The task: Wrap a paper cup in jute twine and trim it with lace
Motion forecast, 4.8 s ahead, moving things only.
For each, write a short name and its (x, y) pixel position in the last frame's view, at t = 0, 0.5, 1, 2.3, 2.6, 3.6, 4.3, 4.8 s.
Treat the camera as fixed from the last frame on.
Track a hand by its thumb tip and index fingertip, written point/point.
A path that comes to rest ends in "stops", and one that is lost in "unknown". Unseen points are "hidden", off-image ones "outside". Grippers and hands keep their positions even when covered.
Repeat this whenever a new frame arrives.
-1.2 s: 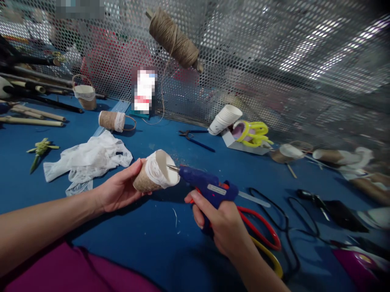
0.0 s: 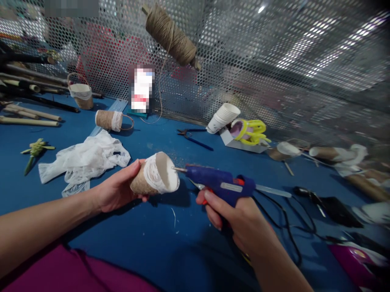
twine-wrapped paper cup with lace trim: (155, 174) (156, 169) (157, 170) (151, 162) (157, 164) (156, 170) (157, 176) (157, 172)
blue hot glue gun: (219, 184) (222, 193) (217, 192) (220, 196) (227, 185) (210, 181) (215, 183) (221, 181)
left hand: (141, 160)/(159, 168) (143, 162)/(155, 163) (143, 164)/(154, 164) (140, 160)/(149, 155) (141, 160)/(153, 157) (140, 161)/(158, 172) (144, 163)/(159, 166) (141, 162)/(158, 166)
right hand: (200, 189)/(199, 202) (205, 200)/(203, 210) (207, 204)/(196, 197) (211, 207)/(197, 204) (207, 189)/(200, 198) (193, 184)/(189, 198) (196, 188)/(197, 202) (202, 186)/(200, 197)

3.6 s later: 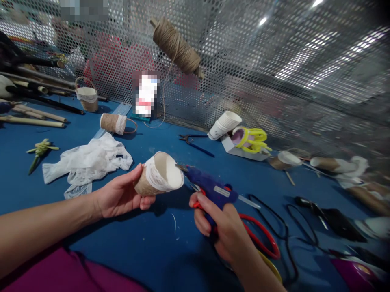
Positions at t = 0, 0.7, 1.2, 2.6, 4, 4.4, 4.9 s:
blue hot glue gun: (212, 188) (217, 190) (223, 188) (212, 191) (206, 186) (211, 191) (215, 191)
left hand: (144, 165)/(160, 177) (147, 167)/(161, 171) (145, 166)/(160, 170) (149, 170)/(158, 164) (147, 173)/(158, 163) (149, 174)/(156, 163) (148, 176)/(157, 164)
right hand: (195, 190)/(191, 204) (198, 194)/(198, 209) (204, 192)/(201, 203) (196, 195)/(206, 224) (195, 190)/(190, 206) (194, 195)/(203, 224) (198, 196)/(199, 213)

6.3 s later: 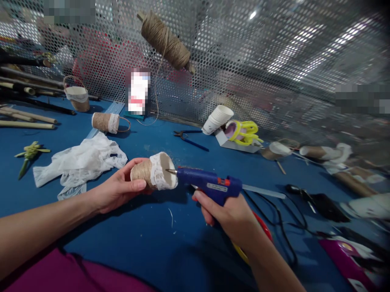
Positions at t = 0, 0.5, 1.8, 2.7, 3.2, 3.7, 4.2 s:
twine-wrapped paper cup with lace trim: (155, 172) (156, 175) (152, 180) (150, 186) (149, 181) (154, 175) (157, 180)
blue hot glue gun: (210, 183) (218, 185) (214, 189) (225, 188) (215, 189) (217, 187) (221, 183)
left hand: (148, 181)/(152, 163) (141, 174)/(156, 172) (139, 165)/(153, 183) (138, 164)/(150, 196) (138, 162)/(149, 191) (141, 168)/(157, 171) (141, 176)/(158, 171)
right hand: (193, 191)/(206, 219) (200, 191)/(206, 211) (197, 196)/(219, 219) (205, 194)/(224, 221) (198, 199)/(219, 222) (199, 196)/(219, 226) (201, 188)/(203, 205)

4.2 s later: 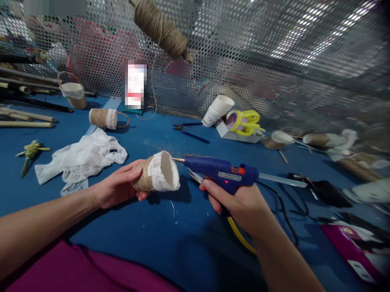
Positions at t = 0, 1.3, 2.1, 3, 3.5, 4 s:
twine-wrapped paper cup with lace trim: (157, 173) (156, 176) (151, 177) (149, 174) stops
left hand: (141, 170)/(158, 164) (141, 172)/(160, 177) (139, 163)/(155, 181) (137, 160)/(152, 179) (135, 160)/(150, 180) (135, 158)/(149, 176)
right hand: (201, 179)/(204, 195) (201, 179)/(201, 192) (204, 191)/(214, 204) (207, 198)/(204, 200) (202, 186)/(209, 201) (200, 189)/(218, 213)

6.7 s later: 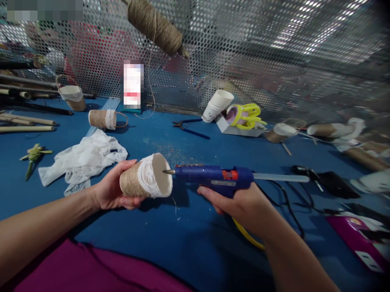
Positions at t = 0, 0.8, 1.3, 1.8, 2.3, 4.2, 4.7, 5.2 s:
twine-wrapped paper cup with lace trim: (147, 177) (160, 174) (160, 179) (160, 180) (159, 183) (156, 172) stops
blue hot glue gun: (214, 178) (229, 167) (210, 168) (216, 168) (215, 169) (219, 174) stops
left hand: (135, 159)/(148, 185) (145, 187)/(160, 168) (155, 205)/(165, 167) (152, 205)/(168, 170) (148, 204)/(166, 178) (155, 192)/(154, 168) stops
right hand: (196, 189)/(215, 199) (208, 174)/(207, 189) (198, 176)/(196, 191) (199, 176)/(198, 187) (199, 178)/(202, 196) (207, 188)/(200, 186) (209, 186)/(199, 183) (214, 187)/(199, 182)

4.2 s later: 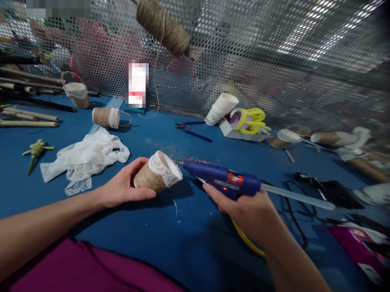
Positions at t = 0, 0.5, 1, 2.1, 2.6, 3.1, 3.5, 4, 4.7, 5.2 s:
twine-wrapped paper cup with lace trim: (158, 173) (158, 174) (158, 173) (153, 164) (157, 168) (159, 175) (159, 175) (158, 174) (158, 178) (157, 179)
blue hot glue gun: (222, 178) (218, 178) (219, 179) (224, 180) (227, 166) (206, 167) (206, 169) (214, 174) (216, 173) (218, 174)
left hand: (157, 194)/(156, 168) (157, 195)/(157, 169) (157, 193)/(156, 167) (156, 183)/(150, 157) (154, 189)/(156, 161) (152, 198)/(164, 166) (154, 198)/(163, 162) (152, 189)/(158, 166) (150, 194)/(164, 170) (148, 195)/(162, 174)
right hand: (209, 192)/(202, 189) (211, 190)/(201, 186) (216, 191)/(201, 185) (230, 194)/(200, 187) (211, 173)/(205, 184) (199, 175)/(197, 191) (195, 176)/(193, 191) (196, 180)/(204, 196) (199, 181)/(203, 193) (202, 182)/(204, 192)

